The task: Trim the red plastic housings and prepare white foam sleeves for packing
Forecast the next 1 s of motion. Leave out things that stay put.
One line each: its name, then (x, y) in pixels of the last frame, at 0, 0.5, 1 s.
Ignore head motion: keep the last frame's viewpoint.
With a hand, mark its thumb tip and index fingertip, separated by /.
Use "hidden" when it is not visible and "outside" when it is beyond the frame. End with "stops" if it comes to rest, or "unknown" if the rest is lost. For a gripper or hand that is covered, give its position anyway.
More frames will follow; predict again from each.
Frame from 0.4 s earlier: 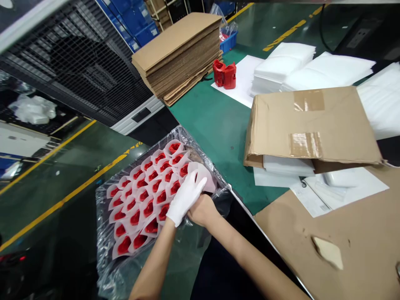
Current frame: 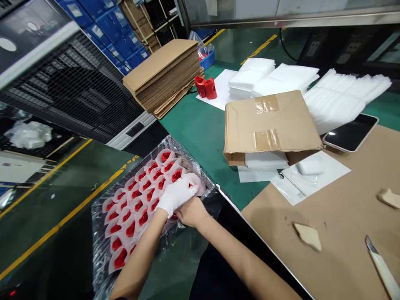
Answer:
red plastic housing: (191, 185) (198, 181) (198, 181)
left hand: (195, 185)/(194, 184) (203, 183)/(197, 181) (204, 185)/(196, 182)

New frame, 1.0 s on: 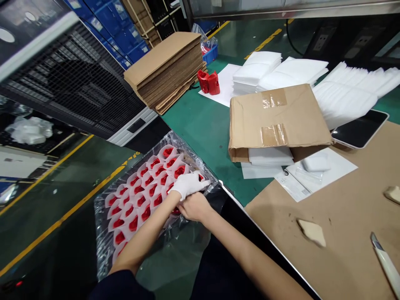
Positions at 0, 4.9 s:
red plastic housing: (201, 178) (210, 187)
white foam sleeve: (201, 181) (209, 188)

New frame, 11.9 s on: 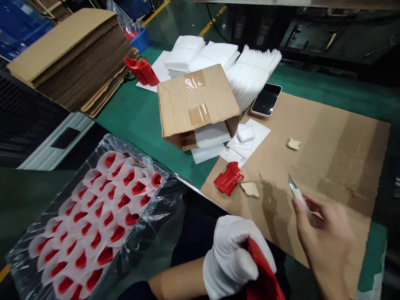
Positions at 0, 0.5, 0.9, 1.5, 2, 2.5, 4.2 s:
red plastic housing: (262, 275) (257, 282) (246, 281) (247, 266) (239, 199) (247, 193) (256, 210)
red plastic housing: (229, 178) (229, 178) (231, 183) (243, 203) (260, 233) (257, 229) (267, 229)
white-handled trimming knife: (300, 200) (291, 206) stops
left hand: (250, 261)/(269, 274) (253, 284)/(258, 290) (237, 278)/(251, 288) (236, 221)/(247, 248) (229, 185)/(257, 208) (239, 187)/(271, 211) (267, 208)/(261, 192)
right hand: (291, 202)/(294, 200) (256, 194)/(267, 181) (229, 193)/(241, 171) unknown

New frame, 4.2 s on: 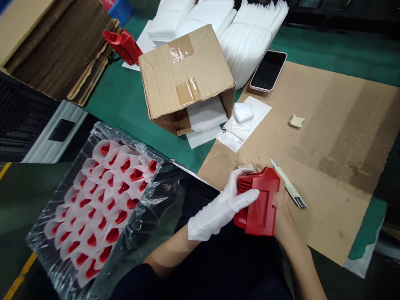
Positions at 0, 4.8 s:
right hand: (252, 193)/(256, 172) (90, 138)/(108, 133)

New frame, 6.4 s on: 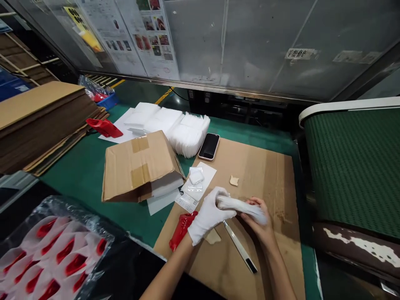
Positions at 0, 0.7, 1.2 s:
left hand: (233, 212)/(228, 197) (236, 201)/(229, 202) (230, 197)/(227, 200)
right hand: (241, 213)/(249, 201) (238, 208)/(246, 208) (252, 206)/(250, 205)

